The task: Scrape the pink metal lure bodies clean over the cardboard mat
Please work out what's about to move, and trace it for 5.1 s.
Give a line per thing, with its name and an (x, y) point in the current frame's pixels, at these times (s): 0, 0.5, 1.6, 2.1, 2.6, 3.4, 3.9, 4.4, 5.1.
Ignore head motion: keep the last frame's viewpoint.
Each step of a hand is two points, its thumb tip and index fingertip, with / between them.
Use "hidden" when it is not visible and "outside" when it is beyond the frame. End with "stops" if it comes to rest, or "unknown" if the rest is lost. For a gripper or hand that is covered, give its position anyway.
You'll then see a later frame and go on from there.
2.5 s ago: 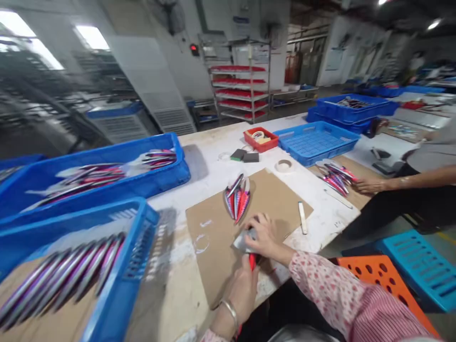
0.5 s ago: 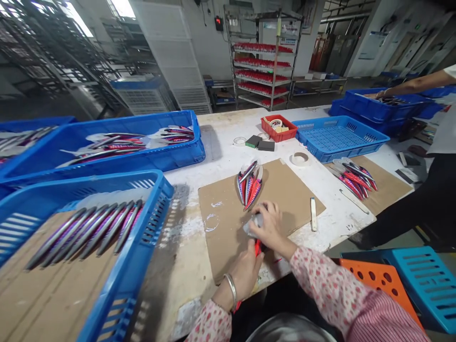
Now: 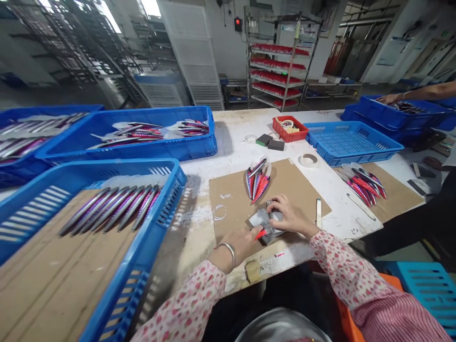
small grey sanding block: (276, 214) (269, 222) (267, 218) (272, 204) (280, 202) (265, 212) (261, 212) (270, 210) (266, 215)
right hand: (271, 221)/(269, 214) (264, 225)/(262, 222) (264, 223)/(262, 221) (266, 206)/(264, 205) (273, 203)/(272, 201) (264, 213)/(263, 211) (259, 215)/(258, 212) (265, 215)/(264, 212) (265, 218)/(264, 216)

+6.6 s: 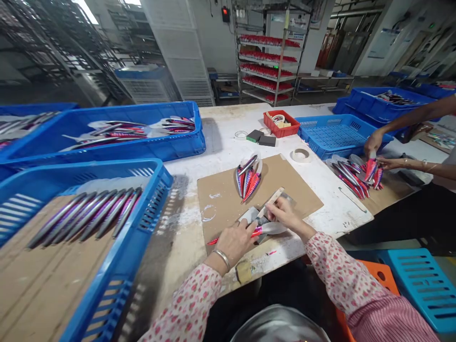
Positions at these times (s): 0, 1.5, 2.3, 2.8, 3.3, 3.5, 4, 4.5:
right hand: (265, 205)/(268, 209) (260, 216)/(263, 219) (260, 215)/(265, 218) (261, 216)/(263, 216) (263, 214)/(265, 214) (264, 213)/(265, 217) (262, 216)/(263, 216) (260, 218)/(264, 216)

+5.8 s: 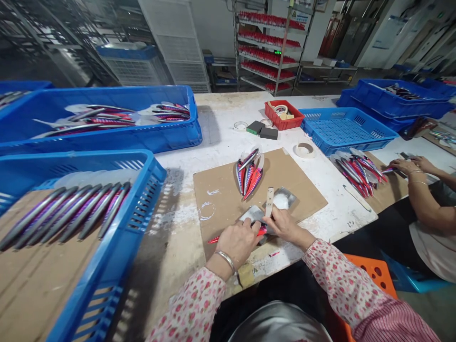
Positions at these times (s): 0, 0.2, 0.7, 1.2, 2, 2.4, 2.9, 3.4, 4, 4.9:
small grey sanding block: (284, 199) (284, 199) (284, 199) (284, 199) (284, 199) (284, 199) (284, 199) (284, 199) (281, 205) (268, 208)
flat cream scraper stick: (269, 203) (269, 206) (273, 199) (271, 203) (269, 203) (272, 200) (273, 200) (299, 189) (312, 199) (312, 199)
right hand: (263, 217)/(265, 214) (261, 220)/(264, 214) (266, 214)/(267, 216) (264, 216)/(266, 215) (262, 217)/(265, 214) (265, 214)/(266, 213) (265, 213)/(266, 213) (286, 196)/(283, 198) (273, 211)/(275, 190) (268, 213)/(268, 208)

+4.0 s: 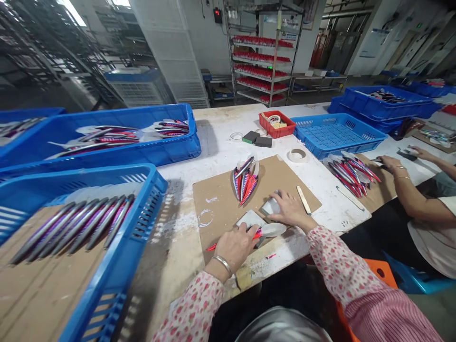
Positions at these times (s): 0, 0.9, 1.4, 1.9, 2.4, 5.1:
pink and silver fishing lure: (256, 236) (256, 236) (258, 236) (257, 234) (255, 238) outside
small grey sanding block: (271, 206) (258, 209) (264, 208) (285, 196) (265, 206) (269, 203)
left hand: (255, 239)/(255, 229) (258, 237)/(252, 231) (257, 238)/(250, 235) (255, 238)/(251, 236) (254, 240)/(251, 235) (59, 196)/(60, 192)
right hand: (270, 215)/(270, 195) (264, 217)/(264, 213) (263, 217)/(262, 213) (276, 200)/(276, 198) (256, 212)/(257, 208) (279, 209)/(281, 207)

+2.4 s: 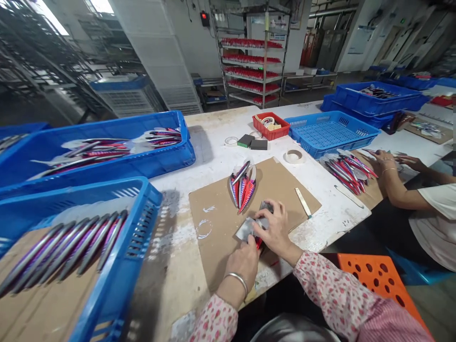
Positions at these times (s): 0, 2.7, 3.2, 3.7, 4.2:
pink and silver fishing lure: (257, 244) outside (9, 266) stops
pink and silver fishing lure: (234, 191) (234, 191) (234, 193) (229, 216) (222, 256)
small grey sanding block: (264, 216) (267, 209) (282, 204) (288, 203) (285, 208)
left hand: (256, 246)/(253, 241) (45, 219)/(47, 214) (229, 189)/(231, 178) unknown
right hand: (256, 217)/(257, 214) (280, 212)/(281, 210) (277, 209)/(277, 207) stops

